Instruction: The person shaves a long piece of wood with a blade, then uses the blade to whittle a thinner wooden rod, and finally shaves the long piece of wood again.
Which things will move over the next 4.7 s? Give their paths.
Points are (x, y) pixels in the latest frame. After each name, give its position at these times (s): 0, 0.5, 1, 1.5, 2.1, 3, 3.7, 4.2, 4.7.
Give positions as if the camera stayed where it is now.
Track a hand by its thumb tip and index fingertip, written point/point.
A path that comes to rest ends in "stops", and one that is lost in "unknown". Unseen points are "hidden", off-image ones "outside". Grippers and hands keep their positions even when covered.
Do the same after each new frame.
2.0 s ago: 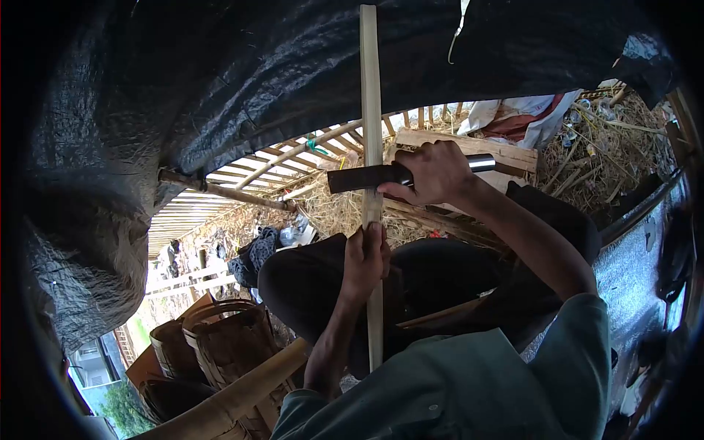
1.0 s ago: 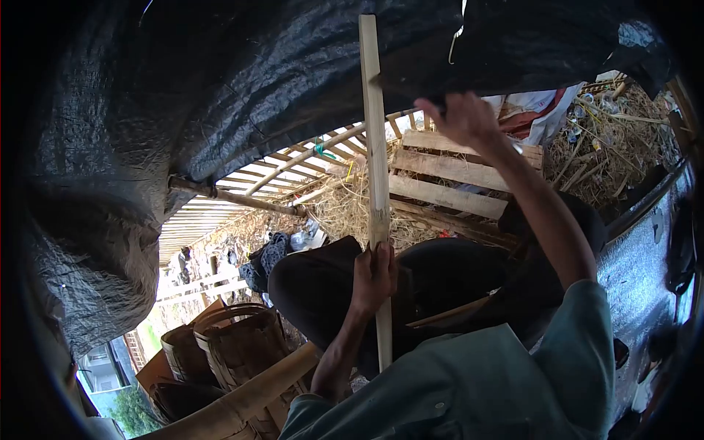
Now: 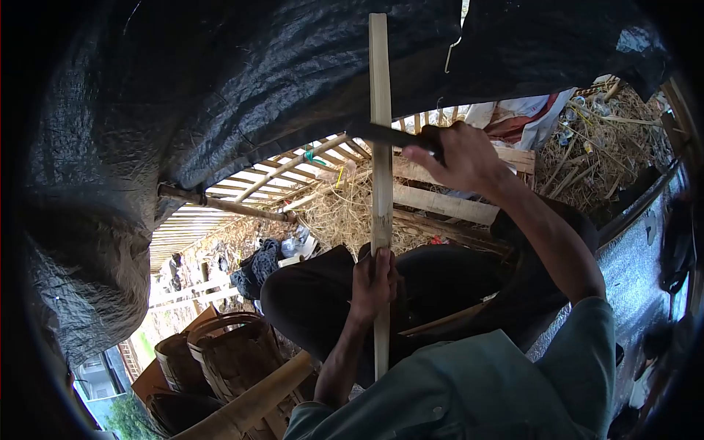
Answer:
long bamboo strip: (382, 217) (382, 209) (368, 200) (355, 187) (357, 198) (355, 202) (355, 200) (366, 199) (360, 187)
knife with metal handle: (424, 143) (409, 220) (404, 209) (392, 202) (391, 166) (394, 164) (388, 168) (400, 130) (395, 198)
left hand: (383, 247)/(392, 269) (382, 246)/(392, 268) (367, 232)/(384, 242) (360, 218)/(369, 227) (367, 223)/(375, 221) (364, 222)/(370, 230) (368, 225)/(370, 239) (375, 232)/(377, 253) (361, 216)/(374, 229)
right hand: (406, 156)/(434, 149) (394, 242)/(419, 209) (390, 232)/(413, 195) (374, 227)/(395, 181) (371, 194)/(396, 160) (375, 183)/(399, 160) (369, 185)/(392, 159) (379, 145)/(407, 128) (384, 220)/(399, 181)

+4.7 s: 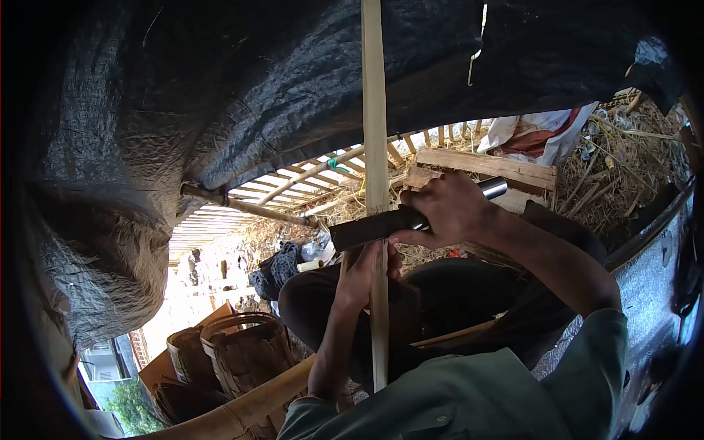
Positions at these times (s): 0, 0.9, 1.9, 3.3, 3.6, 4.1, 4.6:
long bamboo strip: (377, 205) (362, 216) (362, 204) (367, 199) (370, 227) (376, 230) (377, 200)
knife with metal handle: (411, 217) (444, 127) (402, 211) (402, 213) (407, 199) (403, 207) (401, 211)
left hand: (377, 233)/(390, 246) (362, 234)/(374, 252) (369, 228)/(379, 239) (367, 230)/(379, 232) (371, 225)/(377, 226) (372, 229)/(378, 227) (376, 229)/(382, 233)
right hand: (399, 238)/(416, 200) (427, 134)/(456, 128) (388, 237)/(406, 196) (389, 237)/(407, 197) (392, 222)/(409, 190) (390, 227)/(407, 194) (388, 231)/(403, 193)

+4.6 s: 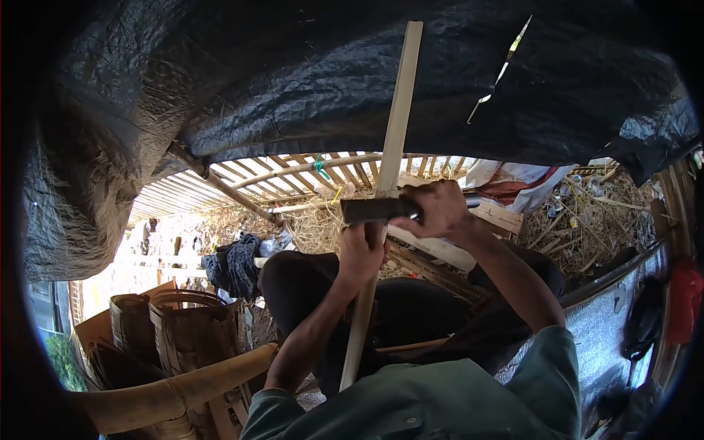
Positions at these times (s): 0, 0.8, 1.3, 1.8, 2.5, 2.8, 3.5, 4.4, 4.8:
long bamboo strip: (386, 194) (386, 201) (384, 203) (388, 202) (385, 212) (380, 218) (389, 196) (382, 203) (387, 185)
knife with metal handle: (405, 207) (423, 175) (423, 182) (406, 219) (415, 198) (416, 204) (416, 213) (439, 165) (414, 201)
left hand: (380, 218)/(382, 224) (382, 220)/(384, 227) (380, 219)/(383, 232) (385, 230)/(387, 230) (384, 237)/(384, 255) (386, 234)/(379, 250) (386, 229)/(390, 234) (380, 224)/(386, 228) (378, 204)/(388, 206)
right hand: (392, 221)/(408, 193) (406, 190)/(422, 175) (414, 192)/(425, 171) (395, 235)/(408, 203) (404, 215)/(424, 192) (405, 229)/(425, 193) (419, 224)/(422, 203) (425, 175)/(445, 167) (401, 216)/(414, 190)

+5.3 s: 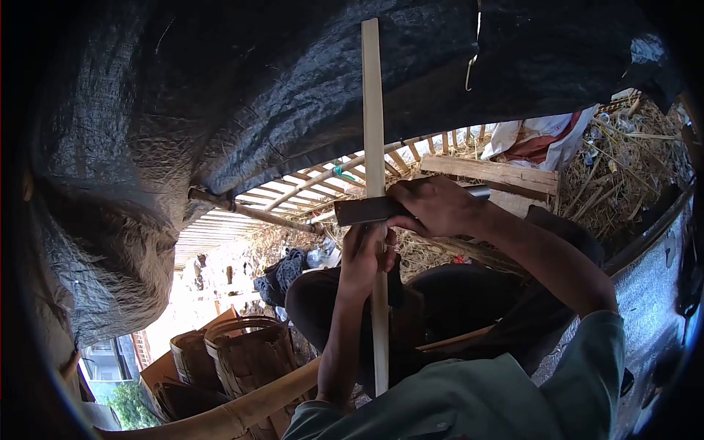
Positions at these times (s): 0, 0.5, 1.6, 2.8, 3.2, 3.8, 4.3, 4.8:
long bamboo strip: (376, 195) (372, 207) (374, 213) (378, 218) (375, 218) (394, 233) (389, 219) (398, 224)
knife with metal handle: (403, 206) (410, 217) (430, 173) (439, 149) (413, 234) (423, 125) (416, 242) (424, 174)
left hand: (378, 224)/(388, 225) (375, 230)/(385, 233) (373, 230)/(382, 234) (378, 239)/(388, 250) (372, 239)/(387, 256) (383, 250)/(398, 272) (392, 257)/(403, 266) (389, 246)/(405, 270)
right hand: (392, 224)/(399, 197) (391, 237)/(405, 208) (403, 190)/(430, 162) (413, 158)/(445, 151) (394, 257)/(417, 222) (401, 131)/(442, 134) (398, 267)/(424, 231) (399, 193)/(426, 167)

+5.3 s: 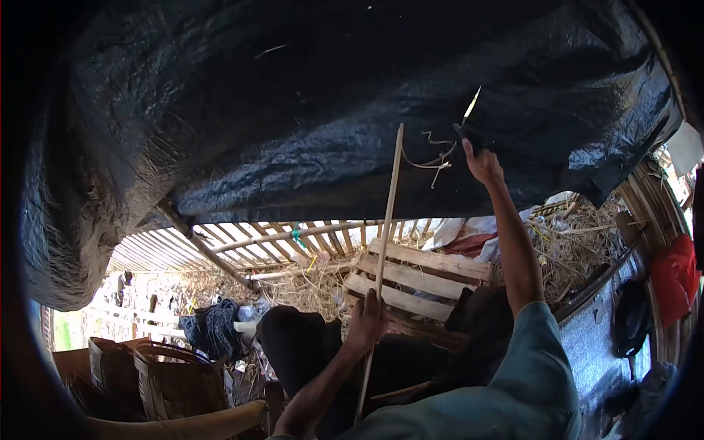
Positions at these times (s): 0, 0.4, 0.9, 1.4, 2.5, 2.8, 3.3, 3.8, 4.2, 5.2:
long bamboo strip: (381, 269) (373, 267) (364, 270) (369, 269) (382, 278) (369, 273) (373, 268) (365, 281) (364, 272) (385, 262)
knife with metal handle: (471, 144) (440, 248) (420, 272) (409, 251) (456, 165) (466, 194) (394, 249) (384, 273) (383, 285) (390, 282)
left hand: (369, 289)/(380, 313) (360, 286)/(373, 310) (354, 286)/(368, 307) (360, 284)/(373, 304) (374, 297)/(382, 320) (359, 290)/(369, 314) (367, 282)/(377, 293) (366, 286)/(371, 293) (366, 290)/(366, 297) (383, 304)/(385, 304)
right hand: (465, 140)/(478, 157) (426, 252)/(434, 248) (421, 235)/(410, 258) (402, 243)/(403, 239) (457, 172)/(459, 169) (457, 198)/(466, 199) (390, 253)/(398, 249) (382, 285)/(389, 264) (377, 298)/(387, 273) (378, 296)/(396, 280)

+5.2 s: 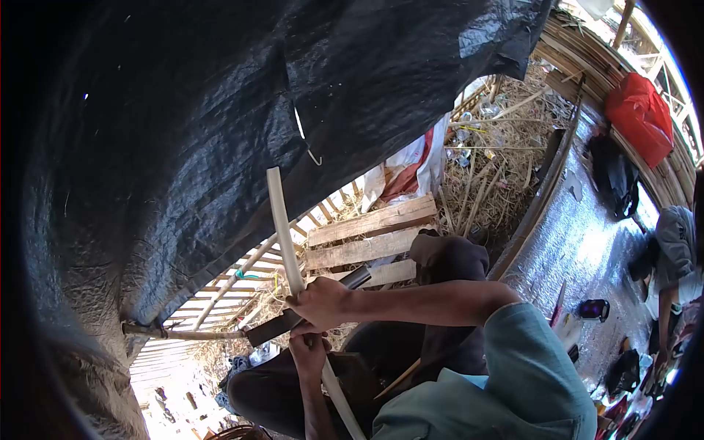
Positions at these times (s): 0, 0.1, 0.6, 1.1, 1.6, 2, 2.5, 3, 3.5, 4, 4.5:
long bamboo strip: (295, 286) (297, 285) (319, 355) (338, 395) outside outside outside outside (335, 435) (211, 329) (165, 384)
knife with metal handle: (304, 311) (299, 312) (297, 319) (330, 368) (311, 308) (352, 306) (403, 200) (405, 230) (394, 234) (382, 239) (293, 302)
left hand: (318, 328)/(319, 327) (317, 330)/(318, 326) (346, 398)/(329, 389) (346, 403)/(331, 390) (335, 409)/(316, 407) outside (433, 318)/(426, 316) (428, 325)/(425, 324) (484, 283)/(476, 276) (279, 310)/(272, 309) (127, 369)/(124, 356)
right hand: (299, 333)/(310, 303) (297, 332)/(306, 302) (297, 339)/(296, 309) (342, 386)/(310, 368) (325, 318)/(311, 305) (365, 313)/(354, 302) (413, 213)/(402, 201) (418, 246)/(400, 229) (481, 235)/(482, 219) (385, 254)/(388, 235) (292, 316)/(298, 299)

